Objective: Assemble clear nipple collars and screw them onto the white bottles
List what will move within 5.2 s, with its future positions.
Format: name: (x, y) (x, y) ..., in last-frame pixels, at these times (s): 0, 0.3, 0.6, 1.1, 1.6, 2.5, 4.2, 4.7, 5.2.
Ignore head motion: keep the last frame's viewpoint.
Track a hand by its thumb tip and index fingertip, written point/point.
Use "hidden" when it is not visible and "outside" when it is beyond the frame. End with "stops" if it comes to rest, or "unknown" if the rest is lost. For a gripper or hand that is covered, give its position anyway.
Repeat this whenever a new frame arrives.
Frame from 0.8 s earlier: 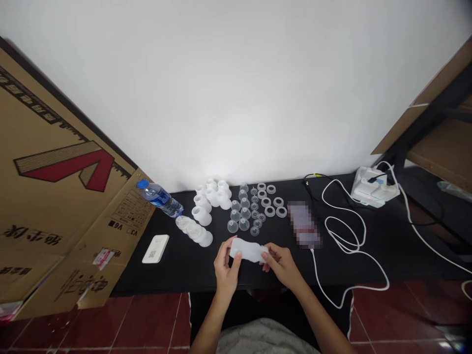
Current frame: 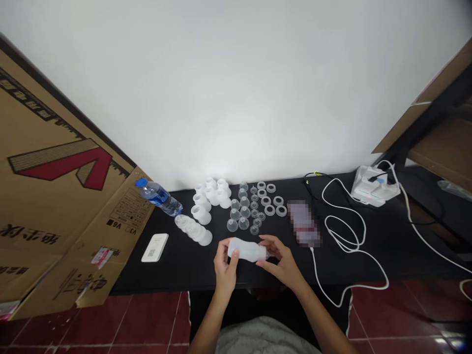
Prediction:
white plastic bottle: (245, 250) (243, 250) (243, 250) (244, 250) (248, 251) (240, 256) (224, 255) (220, 254) (225, 250)
clear collar with nipple: (263, 253) (261, 253) (261, 254) (263, 249) (267, 248) (243, 234) (233, 232) (229, 231) (233, 229)
left hand: (237, 248)/(235, 243) (236, 246)/(232, 249) (236, 247)/(233, 247) (235, 250)/(234, 240) (243, 252)/(241, 242) (244, 254)/(242, 234) (229, 249)/(238, 233) unknown
right hand: (257, 261)/(259, 240) (255, 261)/(255, 245) (255, 263)/(256, 247) (260, 260)/(261, 242) (264, 255)/(263, 243) (247, 229)/(243, 229) (225, 221)/(232, 226) (225, 220)/(232, 224) (226, 217)/(231, 222)

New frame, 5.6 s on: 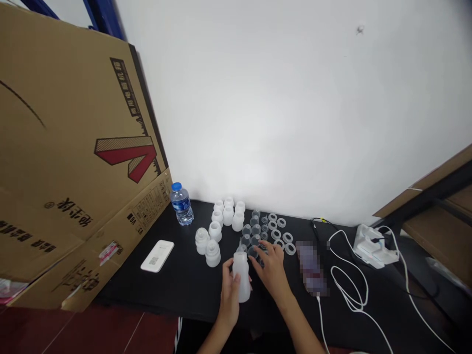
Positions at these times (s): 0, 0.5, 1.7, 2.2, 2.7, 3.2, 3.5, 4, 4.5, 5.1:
white plastic bottle: (241, 277) (240, 271) (248, 279) (255, 276) (255, 276) (222, 264) stops
clear collar with nipple: (240, 255) (252, 256) (268, 276) (272, 271) (259, 267) hidden hidden hidden hidden hidden
clear dome cap: hidden (271, 273) (277, 275) (278, 268) (260, 266) (222, 259) stops
clear silicone nipple: (273, 260) (273, 260) (273, 260) (273, 260) (273, 260) (273, 260) (273, 260) (272, 263) (258, 277) (258, 275)
translucent collar ring: (279, 244) (279, 244) (279, 244) (279, 244) (279, 244) (279, 244) (279, 244) (279, 244) (280, 261) (257, 278)
left hand: (237, 272)/(237, 261) (248, 274)/(234, 260) (251, 278)/(243, 268) (257, 282)/(250, 269) (260, 281)/(258, 270) (231, 275)/(218, 281) (243, 291)/(238, 303) (264, 269)/(267, 257) (256, 277)/(250, 268) (254, 286)/(259, 269)
right hand: (254, 254)/(253, 245) (278, 275)/(279, 267) (279, 280)/(283, 281) (276, 281)/(280, 266) (278, 282)/(266, 274) (274, 276)/(269, 281) (278, 269)/(275, 258) (278, 265)/(274, 260) (276, 265)/(275, 267) (259, 286)/(255, 281)

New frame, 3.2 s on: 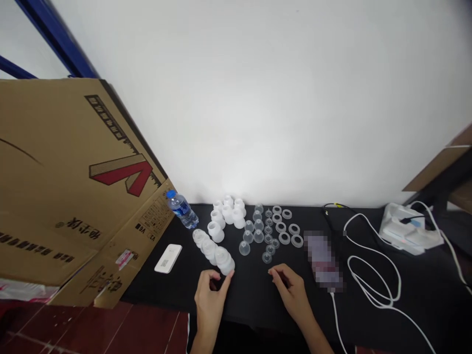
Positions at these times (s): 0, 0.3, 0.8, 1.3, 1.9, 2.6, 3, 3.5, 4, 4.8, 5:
clear silicone nipple: (267, 257) (267, 257) (269, 258) (252, 273) (250, 271) (253, 276) (255, 277) stops
translucent collar ring: (284, 238) (284, 238) (284, 238) (285, 254) (257, 274) (259, 278) (261, 278) (259, 279) (262, 284) (262, 282) (259, 281)
left hand: (230, 273)/(220, 279) (243, 288)/(239, 300) (267, 264)/(269, 252) (257, 273)/(252, 265) (255, 282)/(258, 265) (261, 282)/(263, 268) (264, 283)/(264, 270) (263, 283)/(258, 267) (267, 292)/(261, 273) (267, 289)/(259, 273) (264, 287)/(258, 275)
right hand: (273, 271)/(270, 276) (280, 263)/(277, 253) (283, 259)/(280, 254) (281, 259)/(280, 261) (259, 282)/(256, 278) (264, 275)/(264, 278) (268, 272)/(268, 274) (265, 273)/(265, 278) (269, 273)/(269, 280) (270, 273)/(270, 278) (265, 277)/(263, 276)

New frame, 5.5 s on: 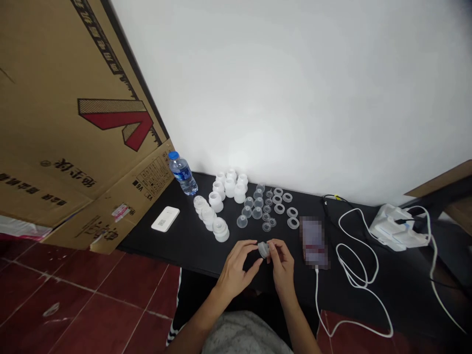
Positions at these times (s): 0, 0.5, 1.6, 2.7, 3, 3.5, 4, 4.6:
clear silicone nipple: (263, 250) (265, 250) (262, 267) (265, 251) stops
translucent collar ring: (263, 250) (263, 250) (261, 269) (260, 251) (256, 251) stops
white plastic bottle: (240, 193) (240, 194) (255, 236) (239, 249) stops
left hand: (258, 258)/(260, 249) (238, 192)/(240, 188) (260, 247)/(252, 228) (235, 253)/(230, 238) (230, 250)/(227, 237) (232, 251)/(223, 242) stops
right hand: (271, 244)/(267, 245) (271, 244)/(268, 246) (265, 255)/(261, 263) (265, 252)/(264, 249) (261, 257)/(262, 253) (262, 253)/(262, 259) (260, 257)/(262, 254) (261, 255)/(261, 254)

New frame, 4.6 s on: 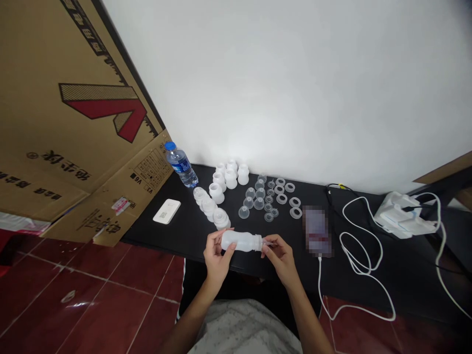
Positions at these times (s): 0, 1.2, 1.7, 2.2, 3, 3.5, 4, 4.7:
clear silicone nipple: (266, 243) (269, 245) (269, 245) (274, 238) (266, 230) (252, 219) (254, 222) (256, 226)
translucent collar ring: (259, 243) (264, 246) (262, 246) (269, 241) (259, 234) (248, 226) (248, 228) (250, 231)
white plastic bottle: (239, 241) (247, 249) (245, 250) (252, 246) (243, 246) (235, 242) stops
clear dome cap: (259, 204) (259, 204) (259, 204) (259, 204) (259, 204) (258, 203) (259, 243) (256, 271)
left hand: (234, 241)/(226, 233) (249, 258)/(245, 239) (244, 250)/(244, 239) (247, 254)/(247, 239) (242, 251)/(237, 242) (235, 245)/(229, 240) stops
right hand: (263, 245)/(263, 243) (264, 242)/(262, 243) (262, 247)/(260, 240) (271, 240)/(266, 232) (277, 234)/(264, 228) (258, 213)/(253, 201) (257, 252)/(255, 240) (256, 285)/(255, 274)

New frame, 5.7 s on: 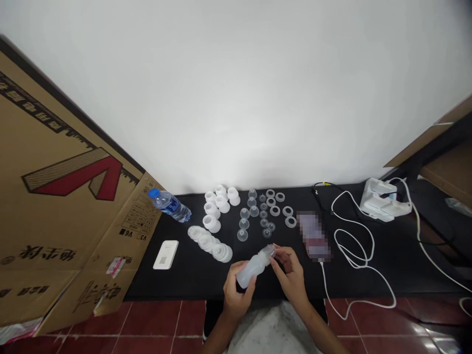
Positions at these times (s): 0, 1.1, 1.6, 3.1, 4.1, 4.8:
white plastic bottle: (251, 270) (249, 271) (252, 271) (221, 234) stops
clear dome cap: (269, 252) (266, 256) (265, 249) (218, 230) stops
translucent collar ring: (275, 210) (275, 210) (275, 210) hidden (278, 235) (251, 264)
left hand: (252, 276)/(247, 267) (249, 278)/(246, 267) (249, 285)/(249, 267) (252, 279)/(257, 287) (256, 278)/(255, 267) (252, 272)/(253, 272)
right hand: (272, 259)/(275, 253) (259, 262)/(261, 250) (259, 257)/(261, 243) (261, 213)/(255, 208) (279, 240)/(275, 242) (267, 235)/(263, 234)

